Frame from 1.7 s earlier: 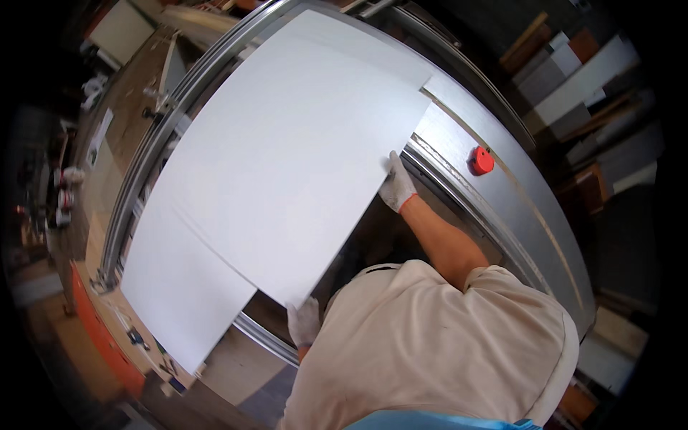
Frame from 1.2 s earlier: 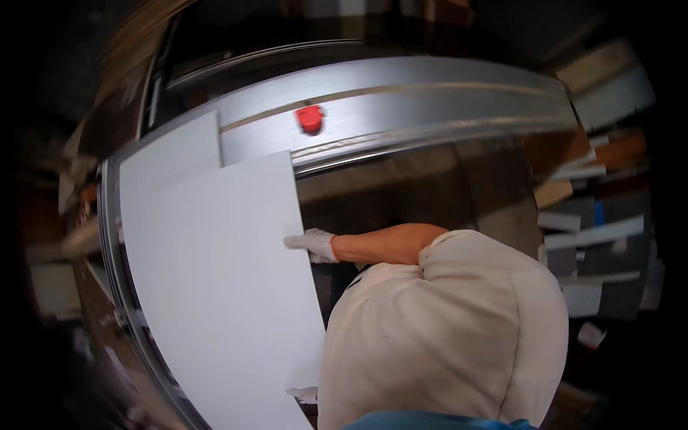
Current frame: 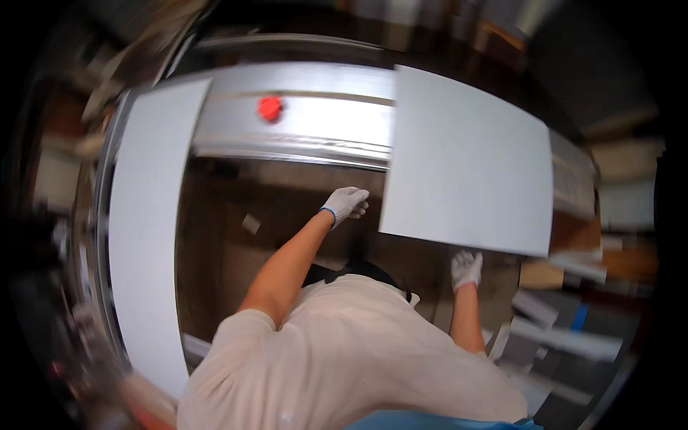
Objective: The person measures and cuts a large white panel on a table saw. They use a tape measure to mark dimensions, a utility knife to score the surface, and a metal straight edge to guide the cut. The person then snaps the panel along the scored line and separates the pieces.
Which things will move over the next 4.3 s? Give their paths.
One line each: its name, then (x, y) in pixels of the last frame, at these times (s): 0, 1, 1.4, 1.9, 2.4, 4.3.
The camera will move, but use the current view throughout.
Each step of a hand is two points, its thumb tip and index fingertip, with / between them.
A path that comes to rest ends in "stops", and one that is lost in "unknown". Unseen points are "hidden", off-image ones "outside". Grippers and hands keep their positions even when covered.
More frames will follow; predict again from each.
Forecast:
large white panel: (145, 231) (145, 231) (135, 213) (141, 244) (161, 280) (73, 260)
red tape measure: (270, 107) (281, 107) (368, 124) stops
left hand: (363, 192)/(364, 199) (223, 306)/(229, 305) (177, 297)/(184, 279) (184, 277)/(190, 270) (211, 274)/(217, 269) (73, 335)/(63, 333)
right hand: (480, 250)/(470, 253) (296, 110)/(302, 98) (277, 103)/(281, 100) (180, 155)/(172, 152) (132, 224)/(137, 211) unknown

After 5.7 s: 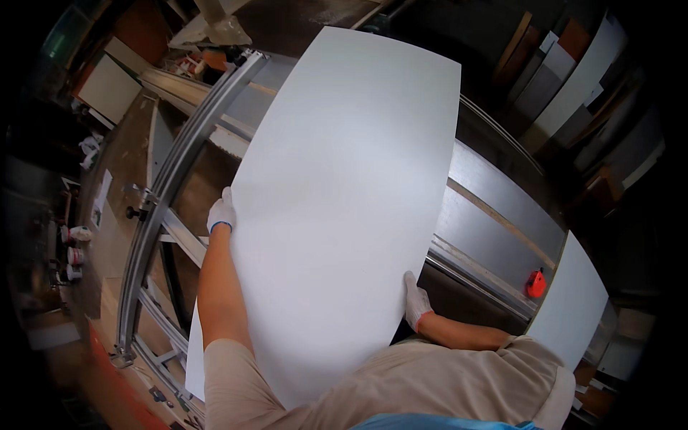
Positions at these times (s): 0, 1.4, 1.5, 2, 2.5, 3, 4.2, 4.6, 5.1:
large white panel: (339, 204) (303, 242) (304, 229) (318, 174) (314, 143) (314, 147) (277, 179) (282, 179) (276, 177)
left hand: (226, 190)/(225, 202) (273, 416)/(279, 411) (269, 404)/(273, 401) (277, 337)/(283, 338) (273, 306)/(278, 307) (268, 305)/(275, 306) (228, 272)/(211, 256) (239, 279)/(214, 258) (237, 276)/(216, 257)
right hand: (409, 273)/(398, 289) (399, 242)/(395, 245) (399, 216)/(400, 222) (424, 120)/(423, 129) (419, 101)/(422, 114) (418, 104)/(435, 122) (302, 286)/(302, 287) (313, 275)/(314, 281) (315, 272)/(324, 285)

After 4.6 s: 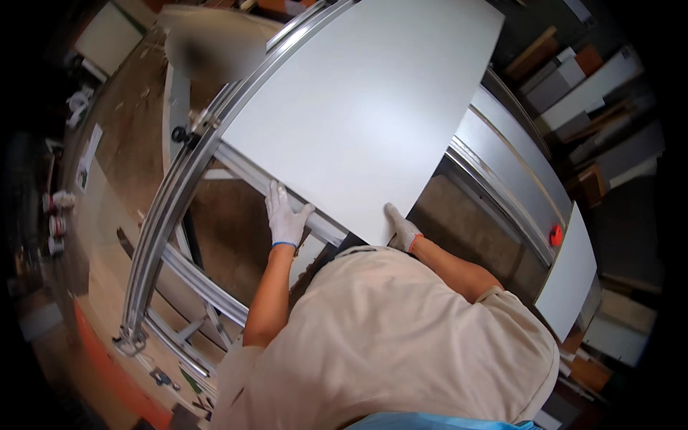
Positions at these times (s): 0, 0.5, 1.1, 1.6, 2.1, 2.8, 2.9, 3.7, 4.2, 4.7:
large white panel: (371, 107) (367, 104) (369, 106) (363, 125) (365, 117) (370, 109) (370, 113) (380, 89) (382, 84) (398, 80)
metal flip stop with black knob: (193, 130) (193, 130) (191, 130) (204, 136) (206, 133) (211, 130) stops
left hand: (310, 207)/(279, 185) (311, 203)/(282, 182) (163, 96)/(170, 98) (232, 154)/(233, 157) (236, 149)/(231, 152) (282, 180)/(266, 186) (283, 181)/(265, 187) (291, 192)/(269, 215) (289, 200)/(279, 209) (286, 209)/(271, 225)
right hand: (386, 204)/(377, 215) (394, 199)/(388, 218) (392, 204)/(385, 222) (393, 209)/(393, 231) (392, 208)/(383, 224) (456, 154)/(450, 165) (468, 144)/(461, 155) (486, 76)/(493, 74) (490, 60)/(488, 72) (458, 106)/(452, 98)

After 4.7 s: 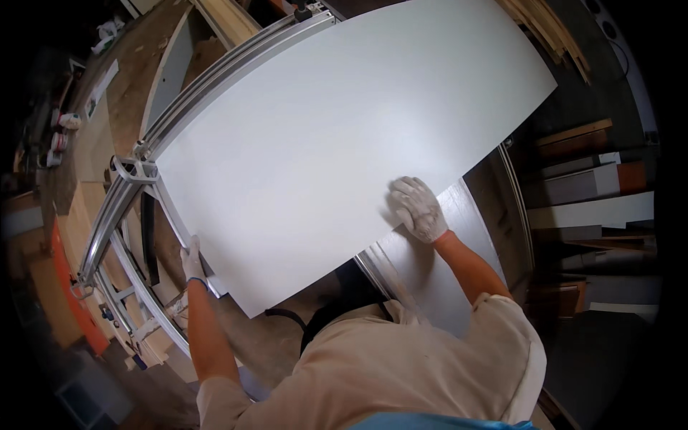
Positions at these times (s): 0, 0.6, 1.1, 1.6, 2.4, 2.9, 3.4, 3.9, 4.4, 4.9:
large white panel: (349, 140) (353, 147) (345, 141) (344, 149) (322, 162) (306, 166) stops
aluminium sliding saw table with fence: (435, 263) (427, 259) (434, 244) (429, 247) (427, 261) (428, 260) (435, 264) (437, 273) (432, 276) (432, 276)
left hand: (196, 240)/(190, 242) (204, 249)/(193, 251) (203, 248)/(192, 250) (204, 245)/(196, 249) (196, 240)/(192, 240) (196, 240)/(192, 240) (198, 241)/(197, 243) (198, 241)/(195, 243) (197, 246)/(191, 245) (247, 297)/(255, 289)
right hand: (402, 206)/(399, 192) (389, 220)/(388, 206) (365, 211)/(363, 198) (369, 208)/(363, 194) (364, 214)/(368, 199) (362, 216)/(367, 199) (365, 216)/(368, 198) (368, 207)/(369, 191) (367, 215)/(370, 199) (396, 232)/(380, 238)

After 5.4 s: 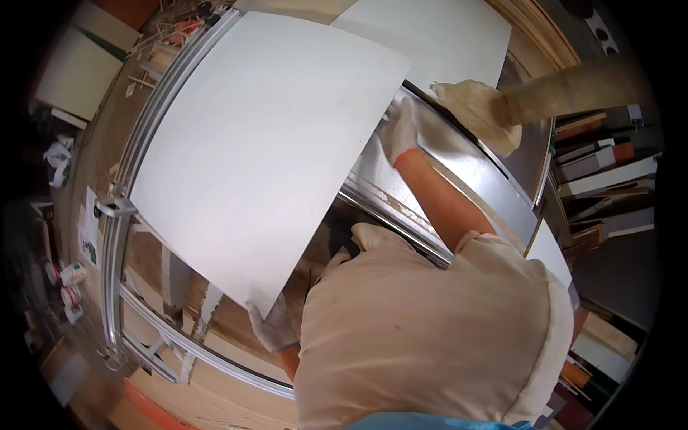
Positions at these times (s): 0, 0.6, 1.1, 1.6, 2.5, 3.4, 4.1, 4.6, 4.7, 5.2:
large white panel: (263, 145) (253, 125) (217, 160) (268, 146) outside (175, 408) outside stops
white panel offcut: (441, 41) (441, 41) (441, 41) (441, 41) (441, 41) (441, 41) (441, 41) (441, 41) (441, 41) (427, 17)
left hand: (246, 304)/(253, 286) (207, 322)/(215, 302) (194, 304)/(205, 277) (211, 325)/(213, 314) outside (233, 409)/(231, 395) (197, 365)/(197, 355) (225, 141)/(212, 133) (247, 96)/(236, 88) (325, 27)/(322, 22)
right hand: (406, 97)/(384, 96) (423, 12)/(393, 5) (380, 45)/(360, 49) (497, 44)/(472, 29) (166, 346)/(155, 318) (251, 373)/(262, 375) (284, 312)/(290, 319) (444, 233)/(423, 240) (503, 214)/(476, 217) (593, 191)/(581, 190)

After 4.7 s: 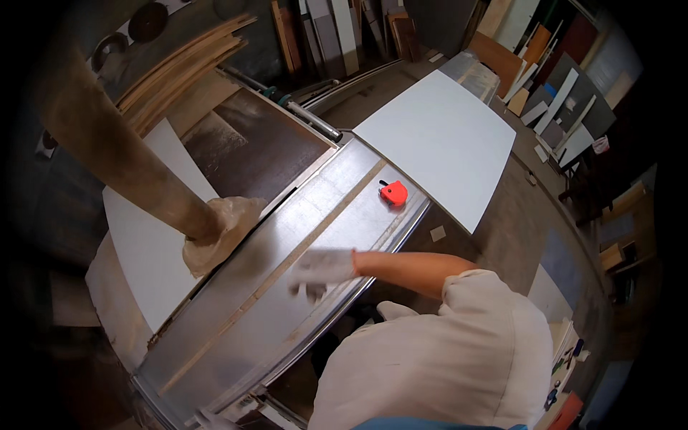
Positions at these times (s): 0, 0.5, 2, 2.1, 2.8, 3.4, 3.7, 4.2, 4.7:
white panel offcut: (151, 231) (147, 233) (162, 226) (153, 227) (112, 209) (92, 306) (110, 356) (174, 352) outside
left hand: (195, 402)/(189, 402) (151, 318)/(147, 315) (116, 311)/(128, 306) (110, 315)/(120, 306) (86, 262)/(87, 258) (72, 317)/(73, 306) (80, 407)/(78, 395) outside outside
right hand: (288, 282)/(297, 295) (292, 123)/(294, 136) (208, 156)/(215, 170) (201, 157)/(208, 173) (274, 139)/(285, 160) (229, 342)/(245, 347) (176, 300)/(172, 327) (162, 253)/(163, 262) (165, 384)/(170, 377)

